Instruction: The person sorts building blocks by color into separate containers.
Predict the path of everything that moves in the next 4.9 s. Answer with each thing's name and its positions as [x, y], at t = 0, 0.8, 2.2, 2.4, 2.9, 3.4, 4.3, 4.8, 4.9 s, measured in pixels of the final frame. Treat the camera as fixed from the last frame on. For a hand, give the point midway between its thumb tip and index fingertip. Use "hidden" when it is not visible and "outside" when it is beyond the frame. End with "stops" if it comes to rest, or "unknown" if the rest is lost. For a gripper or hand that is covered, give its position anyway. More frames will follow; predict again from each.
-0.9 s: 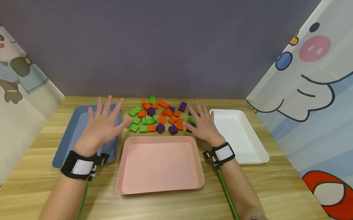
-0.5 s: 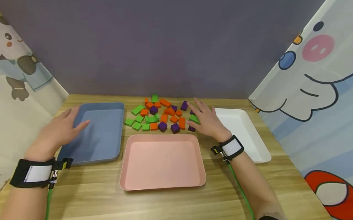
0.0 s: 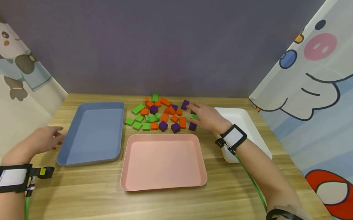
blue tray: [93, 133] [101, 136] [113, 147] [113, 149] [112, 153] [111, 159] [110, 163] stops
pink tray: [163, 161] [168, 162] [183, 165] stops
long green rectangular block: [195, 117] [195, 118] [180, 109] [163, 115] [123, 171] [127, 185] stops
right hand: [189, 114] [196, 118] [182, 112] [165, 119] [126, 168] [132, 184] [136, 149] [156, 125] [157, 126]

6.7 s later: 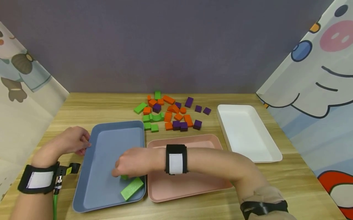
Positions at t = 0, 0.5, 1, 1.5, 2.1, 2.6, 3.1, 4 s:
small green cube: [125, 177] [132, 175] stops
green arch block: [157, 117] [157, 117] [157, 117] [157, 117] [155, 118] [141, 116] [105, 169] [113, 182]
right hand: [123, 177] [130, 174] [144, 136] [155, 121] [161, 118] [145, 119] [111, 164] [118, 175]

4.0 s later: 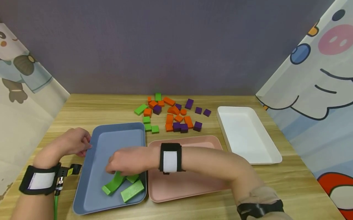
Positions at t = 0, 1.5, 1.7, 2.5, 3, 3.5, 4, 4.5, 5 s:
small green cube: [155, 129] [155, 130] [153, 127] [122, 161] [125, 166] stops
right hand: [118, 176] [155, 131] [155, 128] [123, 161] [125, 166] [128, 151] [141, 129] [148, 130] [149, 130]

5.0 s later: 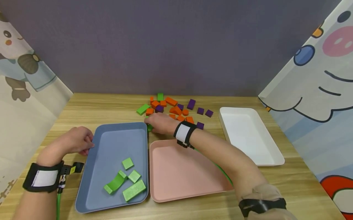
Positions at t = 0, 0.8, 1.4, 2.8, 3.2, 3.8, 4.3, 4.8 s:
small green cube: [149, 127] [137, 125] [106, 170] [113, 170] stops
right hand: [151, 130] [137, 130] [107, 172] [121, 142] [138, 122] [147, 123] [150, 122] [146, 116]

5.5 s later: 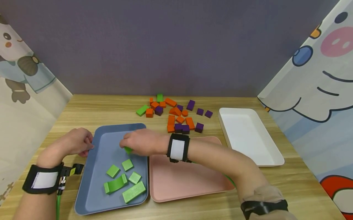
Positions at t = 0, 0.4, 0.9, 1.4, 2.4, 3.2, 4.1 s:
small green cube: [128, 150] [133, 157] [134, 159] stops
long green rectangular block: [143, 110] [143, 110] [143, 110] [143, 110] [141, 111] [140, 111] [133, 114]
right hand: [127, 151] [133, 157] [135, 159] [133, 155] [143, 115] [141, 112] [135, 118]

